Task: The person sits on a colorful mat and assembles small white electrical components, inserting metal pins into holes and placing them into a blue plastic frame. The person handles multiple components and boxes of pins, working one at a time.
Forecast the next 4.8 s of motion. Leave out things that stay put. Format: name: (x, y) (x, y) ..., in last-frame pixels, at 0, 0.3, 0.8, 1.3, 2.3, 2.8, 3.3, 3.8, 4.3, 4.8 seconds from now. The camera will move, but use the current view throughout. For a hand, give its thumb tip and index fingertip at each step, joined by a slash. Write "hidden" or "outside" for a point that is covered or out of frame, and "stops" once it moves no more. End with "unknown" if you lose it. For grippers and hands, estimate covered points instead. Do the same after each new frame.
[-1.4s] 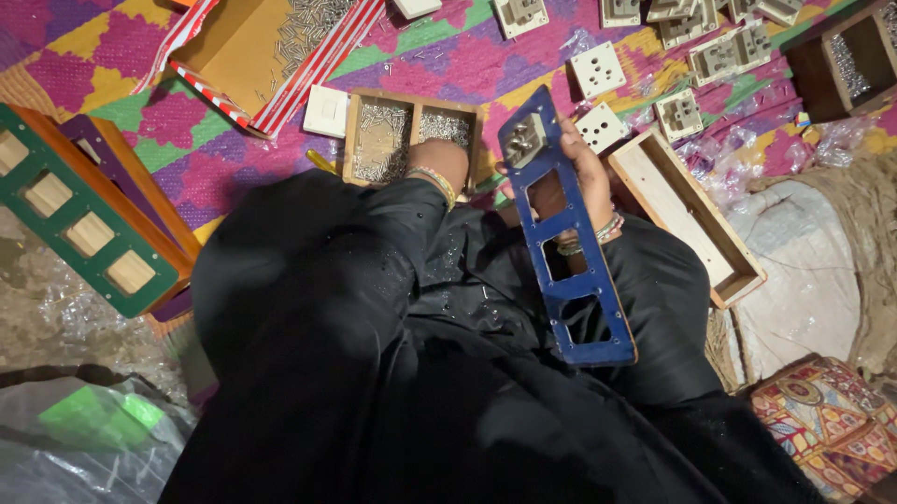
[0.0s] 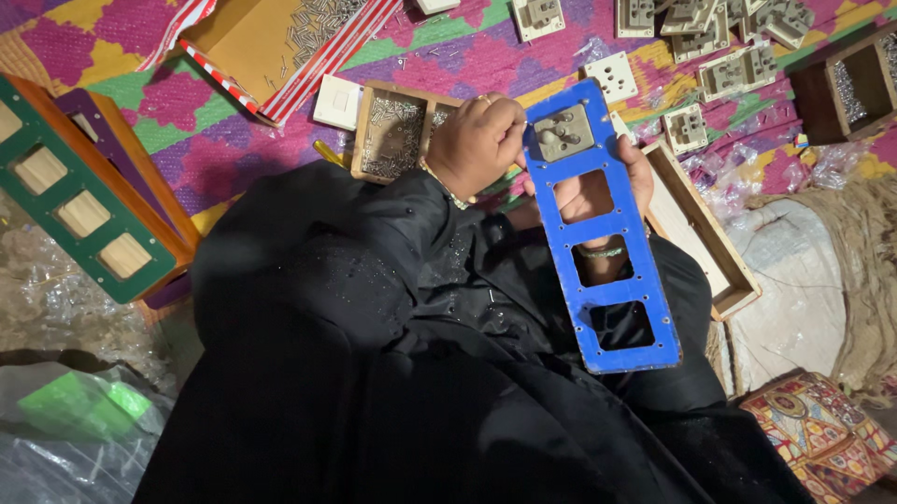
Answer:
left hand: (520, 125)/(515, 121) (526, 128)/(519, 124) (523, 134)/(520, 126) (526, 152)/(529, 134) (525, 127)/(526, 121) (524, 131)/(525, 123) (518, 128)/(521, 110) (523, 134)/(520, 127) (518, 123)/(522, 110) (520, 128)/(519, 113)

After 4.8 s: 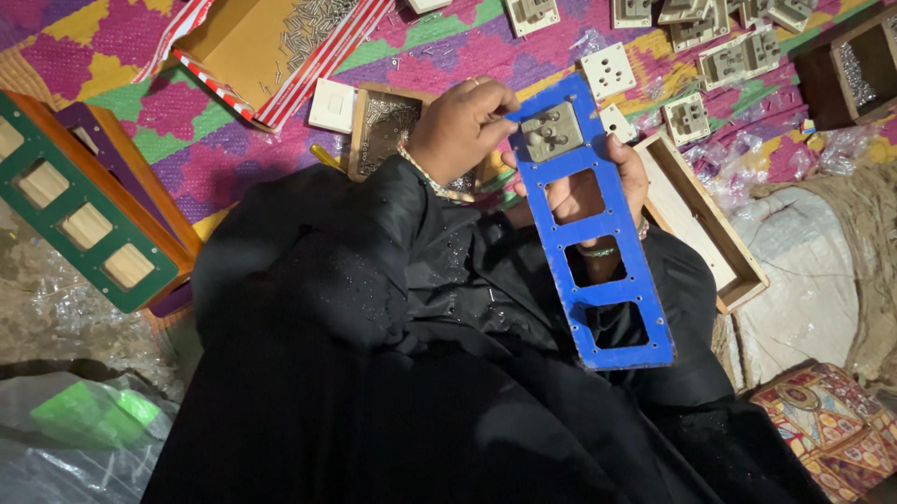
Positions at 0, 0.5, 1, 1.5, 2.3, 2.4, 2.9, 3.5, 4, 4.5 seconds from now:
blue plastic frame with four openings: (590, 227) (592, 226) (590, 227) (586, 227) (583, 227) (585, 225) (580, 225) (584, 229) (563, 210) (539, 167)
white electrical socket: (552, 132) (552, 131) (551, 132) (546, 132) (543, 128) (545, 126) (542, 130) (545, 135) (575, 109) (588, 78)
left hand: (511, 124)/(509, 108) (510, 129)/(507, 114) (508, 120)/(513, 109) (505, 126)/(505, 106) (506, 121)/(508, 100) (504, 115)/(509, 98) (503, 125)/(501, 104) (506, 133)/(503, 113) (541, 192)/(527, 184) (529, 191)/(546, 164)
right hand: (616, 136)/(544, 115) (615, 135)/(539, 114) (616, 136)/(545, 115) (612, 143)/(546, 122) (602, 133)/(549, 116) (603, 134)/(551, 114) (605, 134)/(565, 122) (610, 140)/(548, 115) (574, 128)/(586, 89) (561, 133)/(596, 87)

